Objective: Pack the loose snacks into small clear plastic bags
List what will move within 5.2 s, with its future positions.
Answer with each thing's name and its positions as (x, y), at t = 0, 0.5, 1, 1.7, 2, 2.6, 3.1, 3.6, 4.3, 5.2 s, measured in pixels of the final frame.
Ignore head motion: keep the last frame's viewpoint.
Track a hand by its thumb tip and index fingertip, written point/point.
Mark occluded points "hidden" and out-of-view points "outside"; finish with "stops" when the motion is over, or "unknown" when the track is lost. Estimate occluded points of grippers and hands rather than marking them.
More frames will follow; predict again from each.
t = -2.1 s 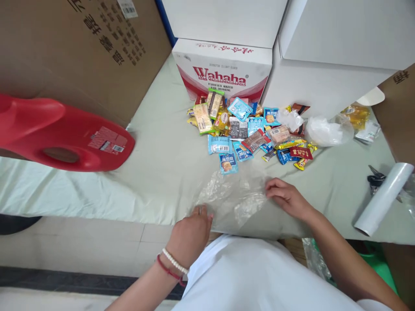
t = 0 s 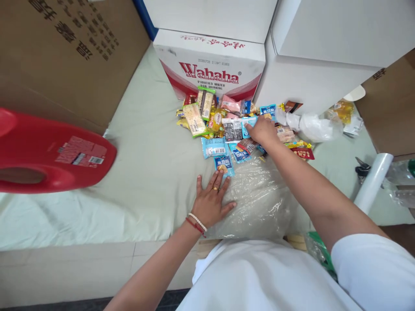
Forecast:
clear plastic bag: (254, 199) (254, 199) (254, 199) (254, 199) (254, 199) (254, 199) (255, 207) (255, 191) (253, 186) (262, 184)
blue cracker packet: (249, 126) (239, 149) (249, 193) (254, 195) (254, 195) (254, 195) hidden hidden hidden hidden
small blue biscuit packet: (224, 165) (224, 165) (224, 165) (224, 165) (222, 172) (255, 191) (253, 194) (253, 194) (253, 194) (247, 181)
left hand: (234, 202)/(230, 178) (236, 206)/(228, 180) (236, 206)/(227, 179) (233, 210)/(230, 188) (233, 211)/(228, 189) (226, 206)/(220, 185) (227, 239)/(232, 220) (226, 188)/(224, 193) (236, 187)/(222, 166) (242, 191)/(249, 186)
right hand: (246, 125)/(258, 122) (240, 153)/(237, 147) (251, 206)/(246, 186) (241, 176)/(235, 172) (217, 168)/(212, 171) (260, 195)/(261, 193) (284, 230)/(274, 219) (281, 181)/(281, 184) (234, 161)/(241, 166) (247, 208)/(238, 202)

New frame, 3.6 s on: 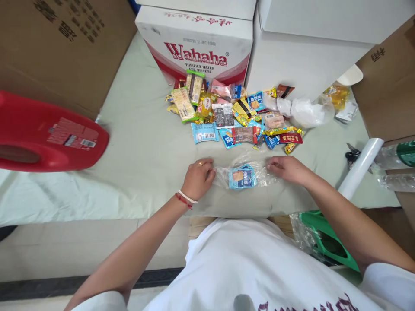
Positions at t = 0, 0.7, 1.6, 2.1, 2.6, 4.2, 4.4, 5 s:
clear plastic bag: (243, 175) (241, 170) (249, 167) (245, 166) (240, 168) (338, 86) (335, 92) (335, 92)
small blue biscuit packet: (241, 177) (241, 177) (236, 165) (241, 167) (239, 168) (334, 88) (332, 95) (332, 95)
left hand: (214, 171)/(213, 176) (224, 170)/(211, 150) (228, 173)/(235, 168) (236, 169)/(227, 156) (230, 170)/(232, 169) (193, 191)/(196, 188) (193, 191)/(197, 187) (196, 193)/(198, 191)
right hand: (268, 164)/(269, 168) (222, 145)/(230, 151) (233, 189)/(226, 184) (253, 163)/(251, 162) (229, 186)/(232, 170) (341, 86)/(339, 88) (349, 74)/(343, 73) (281, 99)/(286, 102)

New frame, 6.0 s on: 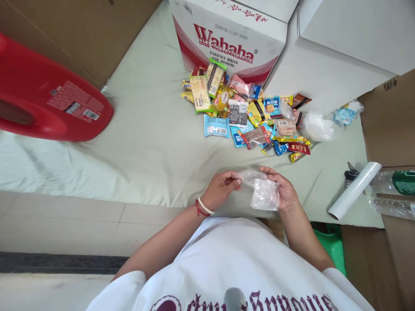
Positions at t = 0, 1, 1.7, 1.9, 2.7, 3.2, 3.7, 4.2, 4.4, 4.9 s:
clear plastic bag: (261, 190) (255, 191) (252, 183) (250, 178) (257, 176) (270, 178) (278, 191) (236, 181) (231, 180) (242, 184)
left hand: (244, 181)/(239, 180) (243, 174)/(231, 173) (243, 167)/(236, 166) (236, 153)/(228, 158) (241, 156)/(227, 157) (257, 162)/(247, 167) (221, 162)/(213, 170) (192, 182)/(183, 185) (172, 192)/(170, 189) (222, 172)/(221, 155)
right hand: (266, 178)/(261, 169) (260, 174)/(257, 176) (281, 163)/(277, 168) (273, 162)/(270, 165) (290, 163)/(283, 167) (306, 171)/(297, 171) (305, 118)/(296, 123) (261, 199)/(252, 194) (266, 191)/(255, 189) (272, 183)/(269, 165)

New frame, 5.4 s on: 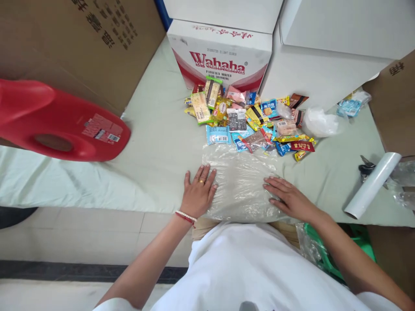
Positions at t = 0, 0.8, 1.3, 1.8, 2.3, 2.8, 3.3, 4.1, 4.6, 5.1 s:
clear plastic bag: (240, 183) (243, 188) (242, 185) (245, 183) (239, 174) (232, 172) (228, 179) (246, 177) (235, 176) (251, 178)
light blue snack packet with barcode: (219, 135) (239, 151) (241, 183) (241, 183) (241, 183) (241, 183) (237, 182) (236, 173) (234, 175) (251, 179)
left hand: (215, 185)/(217, 171) (219, 190)/(217, 172) (210, 222)/(219, 214) (211, 193)/(212, 187) (214, 191)/(214, 195) (216, 176)/(200, 161) (215, 173)/(212, 177) (236, 182)/(241, 176) (236, 179)/(227, 164) (263, 202)/(263, 177)
right hand: (270, 202)/(261, 190) (235, 165)/(233, 143) (277, 226)/(267, 213) (284, 183)/(282, 186) (274, 173)/(275, 178) (234, 157)/(232, 146) (236, 176)/(234, 177) (241, 199)/(234, 200) (244, 175)/(241, 174) (253, 187)/(253, 176)

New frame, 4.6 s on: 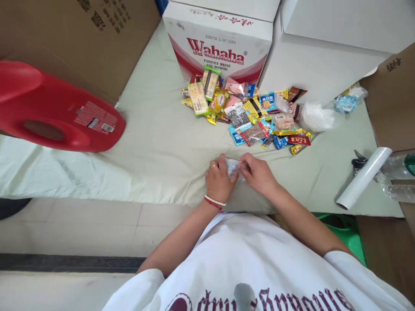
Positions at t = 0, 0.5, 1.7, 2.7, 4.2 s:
clear plastic bag: (233, 167) (249, 169) hidden (362, 104) (362, 104)
light blue snack packet with barcode: (232, 167) (248, 171) hidden (362, 104) (362, 104)
clear plastic bag: hidden hidden hidden (257, 169) (250, 179)
left hand: (234, 171)/(225, 157) (260, 192)/(260, 168) (205, 185)/(208, 181) (242, 168)/(240, 175) (245, 179)/(240, 178)
right hand: (241, 167)/(238, 166) (251, 178)/(251, 168) (349, 77)/(341, 79) (261, 169)/(263, 169) (256, 181)/(249, 181)

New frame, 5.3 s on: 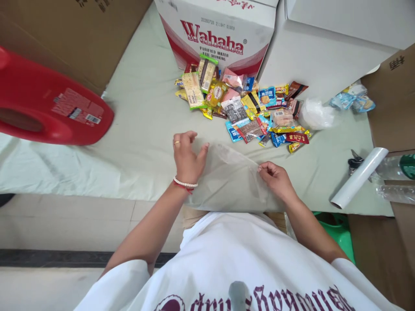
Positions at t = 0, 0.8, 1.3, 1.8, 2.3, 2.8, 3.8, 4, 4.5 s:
clear plastic bag: (230, 175) (250, 172) (247, 172) (247, 178) (250, 179) (251, 178) (259, 173) (260, 173) (265, 170)
left hand: (213, 148)/(205, 149) (239, 170)/(233, 171) (230, 170)/(233, 172) (232, 159)/(231, 160) (238, 157)/(236, 161) (233, 149)/(229, 154) (226, 136)/(227, 138) (237, 136)/(236, 135) (230, 135)/(229, 137)
right hand: (257, 170)/(257, 173) (261, 169)/(260, 168) (265, 153)/(265, 161) (263, 159)/(264, 165) (263, 161)/(264, 167) (263, 157)/(265, 162) (271, 156)/(272, 161) (272, 156)/(273, 160) (275, 154)/(276, 159)

